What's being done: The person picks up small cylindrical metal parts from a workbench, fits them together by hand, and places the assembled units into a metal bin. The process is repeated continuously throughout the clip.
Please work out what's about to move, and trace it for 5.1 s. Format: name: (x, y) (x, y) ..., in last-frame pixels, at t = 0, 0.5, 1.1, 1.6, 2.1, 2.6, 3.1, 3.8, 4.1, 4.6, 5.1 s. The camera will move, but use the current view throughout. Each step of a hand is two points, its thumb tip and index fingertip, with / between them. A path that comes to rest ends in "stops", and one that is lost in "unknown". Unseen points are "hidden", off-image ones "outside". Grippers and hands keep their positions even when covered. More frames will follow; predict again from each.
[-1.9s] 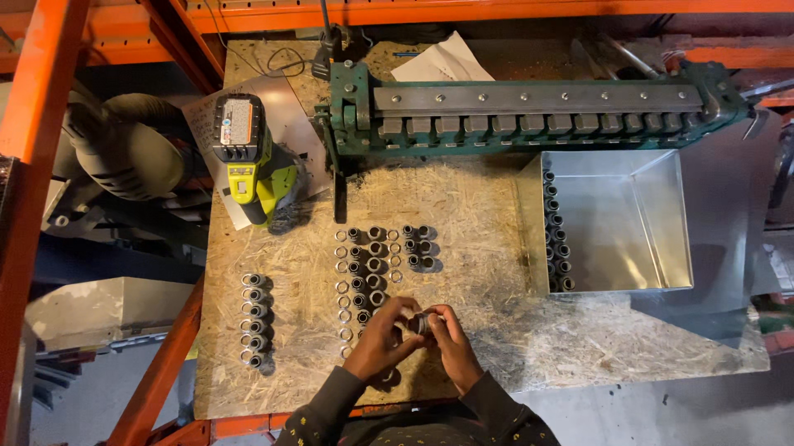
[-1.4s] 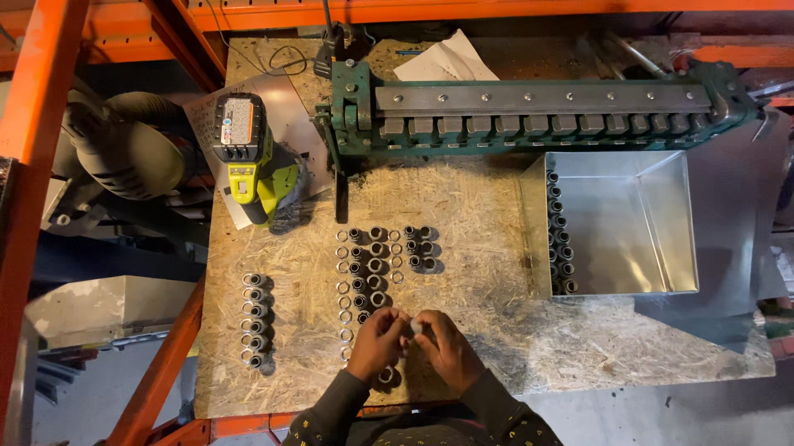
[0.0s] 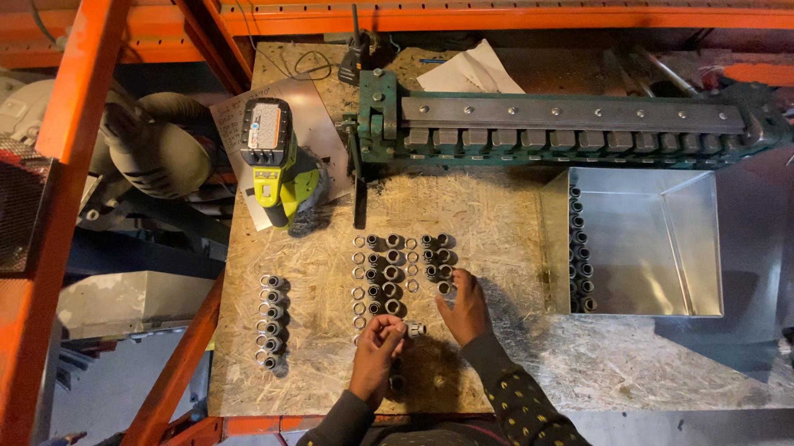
threaded metal fitting body: (416, 330) (443, 300) (432, 288) stops
thin metal lock ring: (397, 330) (420, 306) hidden hidden (417, 287) stops
cylindrical metal fitting: (588, 304) (588, 304) (588, 304) (588, 304) (588, 304) (588, 304) (591, 298) (610, 299) (596, 313) (533, 346) (529, 330)
thin metal lock ring: hidden hidden hidden hidden hidden hidden hidden (597, 298) (579, 314) (521, 345) (515, 330)
left hand: (403, 325)/(400, 325) (426, 312)/(424, 302) (433, 319)/(417, 286) (430, 319)/(417, 285) (429, 324)/(419, 287) (455, 354)/(449, 327) (461, 367)/(462, 355) (492, 366)/(494, 361) (550, 356)/(550, 328) (531, 360)/(521, 344) (522, 343)/(519, 330)
right hand: (438, 299)/(452, 273) (433, 310)/(438, 295) (429, 296)/(438, 284) (430, 296)/(439, 285) (476, 293)/(482, 278) (592, 261)/(596, 253) (582, 290)/(592, 279) (605, 300)/(602, 288) (604, 319)/(575, 303) (536, 338)/(519, 351) (528, 328)/(509, 327)

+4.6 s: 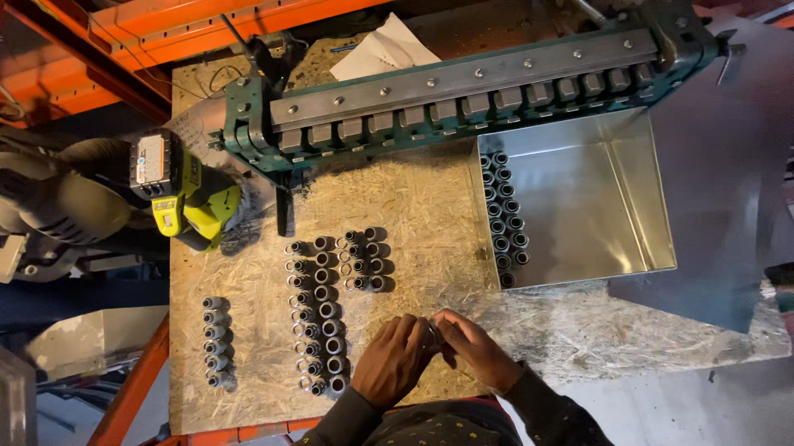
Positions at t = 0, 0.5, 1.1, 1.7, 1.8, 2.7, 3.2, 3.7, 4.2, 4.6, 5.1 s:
cylindrical metal fitting: (433, 334) (421, 320) (408, 336) (403, 336) (411, 333) (417, 316) (424, 237) (414, 226) (412, 225) stops
thin metal lock ring: (428, 333) (416, 320) (404, 337) (396, 338) (405, 332) (396, 321) hidden hidden hidden (396, 227) (396, 227)
left hand: (437, 348)/(428, 333) (415, 334)/(412, 320) (400, 341)/(396, 320) (390, 334)/(400, 343) (403, 347)/(404, 325) (398, 322)/(399, 322) (402, 239)/(401, 234) (401, 228)/(395, 229) (399, 226)/(395, 228) (396, 230)/(392, 217) (390, 276)/(394, 268)
right hand: (441, 324)/(433, 339) (432, 315)/(422, 315) (418, 326)/(410, 331) (408, 344)/(401, 328) (416, 332)/(408, 323) (420, 327)/(417, 308) (421, 247)/(424, 226) (412, 238)/(415, 217) (412, 235)/(412, 215) (412, 236)/(414, 213) (473, 255)/(476, 239)

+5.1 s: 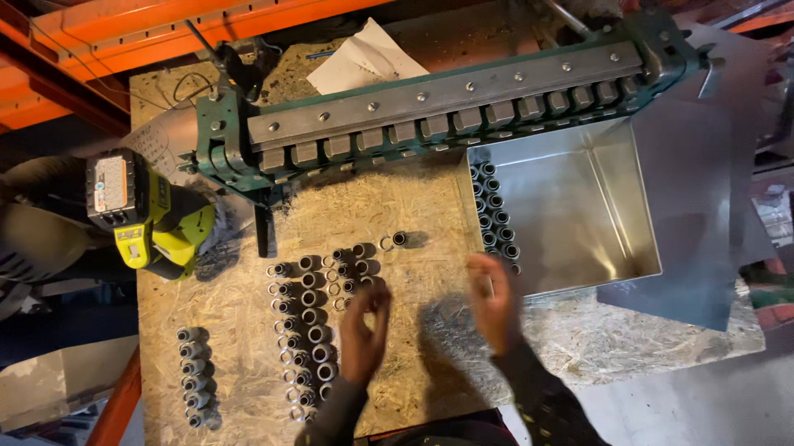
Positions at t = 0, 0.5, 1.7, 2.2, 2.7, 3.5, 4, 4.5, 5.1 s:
cylindrical metal fitting: (506, 291) (510, 289) (483, 313) (405, 400) (381, 433) (416, 396) (434, 374) (442, 345) (446, 319)
thin metal lock ring: hidden hidden (474, 317) (393, 405) (366, 441) (406, 403) (425, 377) (435, 348) (440, 321)
left hand: (385, 300)/(390, 292) (434, 363)/(444, 356) (443, 374)/(444, 347) (396, 419)/(389, 411) outside/(364, 421) (409, 404)/(408, 373) (428, 372)/(422, 359) (440, 356)/(439, 340) (437, 311)/(437, 319)
right hand: (469, 273)/(471, 256) (499, 289)/(511, 285) (492, 312)/(496, 305) (419, 389)/(411, 369) (393, 428)/(391, 409) (428, 388)/(423, 367) (439, 375)/(438, 353) (448, 343)/(443, 326) (449, 330)/(447, 310)

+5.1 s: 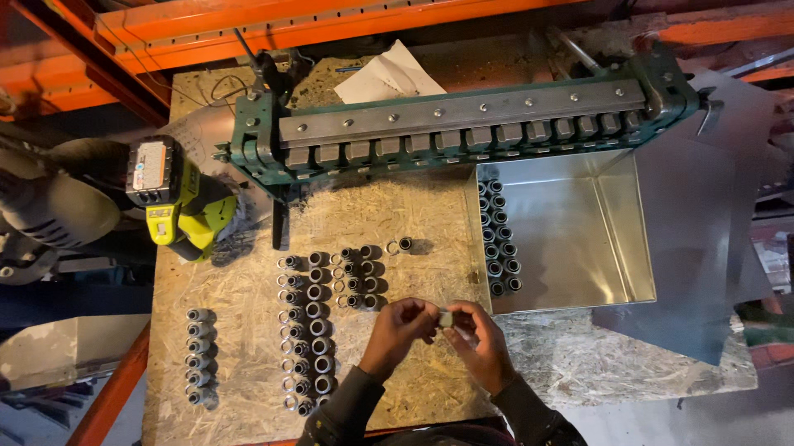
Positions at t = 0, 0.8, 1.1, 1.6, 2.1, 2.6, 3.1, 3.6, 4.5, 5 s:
cylindrical metal fitting: (445, 318) (453, 291) (458, 285) (452, 285) (435, 236) (431, 240) (431, 236) (440, 239) stops
thin metal lock ring: (439, 318) (446, 289) (449, 285) (432, 273) hidden hidden hidden (425, 243) stops
cylindrical metal fitting: (514, 284) (514, 284) (514, 284) (514, 284) (514, 284) (514, 284) (514, 284) (514, 284) (473, 319) (442, 331)
thin metal lock ring: hidden hidden hidden hidden hidden hidden hidden hidden (464, 321) (434, 332)
left hand: (437, 311)/(437, 319) (447, 286)/(444, 293) (446, 281)/(449, 269) (443, 276)/(434, 266) (422, 250)/(433, 220) (421, 254)/(427, 226) (421, 248)/(425, 228) (424, 264)/(422, 254) (460, 339)/(464, 313) (438, 340)/(433, 329)
right hand: (447, 330)/(447, 311) (455, 301)/(453, 285) (459, 300)/(460, 281) (453, 293)/(461, 274) (449, 251)/(442, 216) (441, 252)/(433, 219) (439, 248)/(432, 217) (517, 279)/(520, 263) (488, 316)/(483, 299) (441, 338)/(437, 325)

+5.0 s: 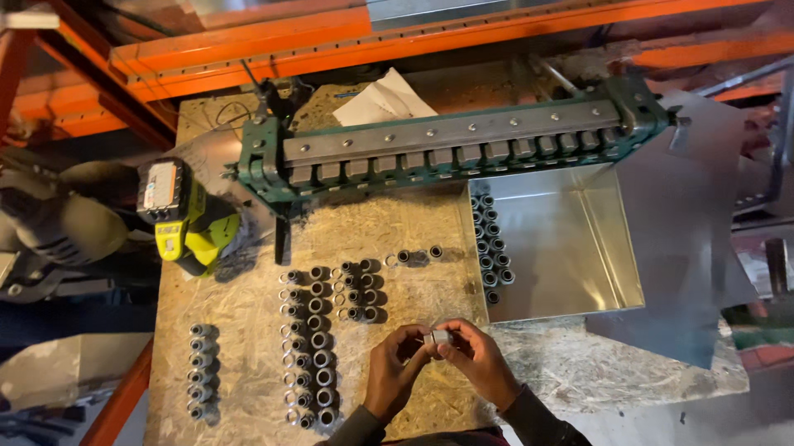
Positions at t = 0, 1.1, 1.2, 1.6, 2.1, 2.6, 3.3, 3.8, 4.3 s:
cylindrical metal fitting: (440, 338) (419, 348) (420, 348) (415, 347) (416, 345) (410, 339) (414, 291) (408, 276) (406, 273)
thin metal lock ring: (433, 339) (413, 349) (413, 348) (407, 348) (408, 345) (400, 341) (392, 302) (388, 280) (391, 276)
left hand: (436, 345)/(432, 336) (402, 346)/(405, 345) (402, 344)/(401, 339) (411, 363)/(409, 331) (412, 350)/(406, 330) (409, 352)/(408, 323) (403, 297)/(392, 278) (396, 300)/(394, 291) (397, 297)/(397, 279)
right hand: (440, 345)/(435, 333) (420, 350)/(416, 335) (421, 350)/(416, 335) (422, 348)/(417, 334) (423, 348)/(417, 332) (421, 340)/(415, 324) (410, 298)/(419, 275) (407, 286)/(414, 268) (405, 283)/(413, 267)

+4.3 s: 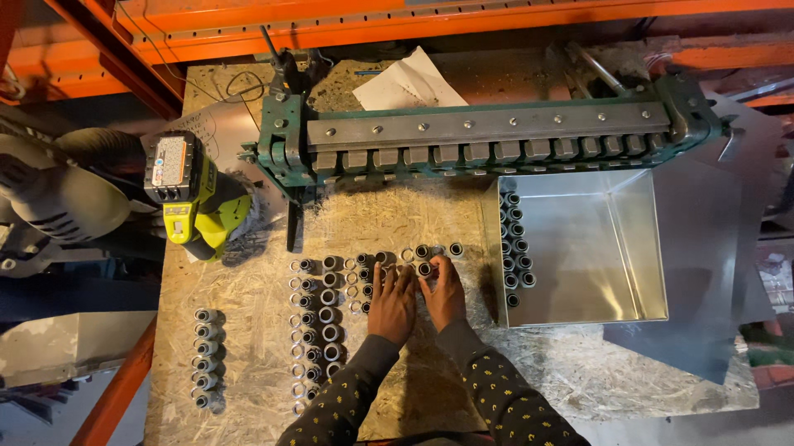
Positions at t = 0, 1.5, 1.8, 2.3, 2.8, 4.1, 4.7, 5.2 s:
cylindrical metal fitting: (512, 301) (480, 343) (468, 363) (463, 361) (452, 371) (462, 351) (464, 290) (458, 270)
thin metal lock ring: hidden (471, 344) (460, 362) (455, 368) (444, 372) (438, 353) (440, 288) (438, 273)
left hand: (413, 294)/(414, 274) (467, 371)/(473, 342) (462, 381)/(469, 368) (452, 396)/(456, 365) (443, 382)/(443, 354) (443, 363)/(441, 346) (442, 313)/(446, 294) (448, 312)/(447, 285)
right hand: (421, 278)/(431, 263) (500, 340)/(492, 323) (470, 366)/(466, 351) (462, 369)/(461, 350) (456, 379)/(453, 360) (468, 362)/(468, 343) (461, 295)/(466, 272) (456, 277)/(466, 253)

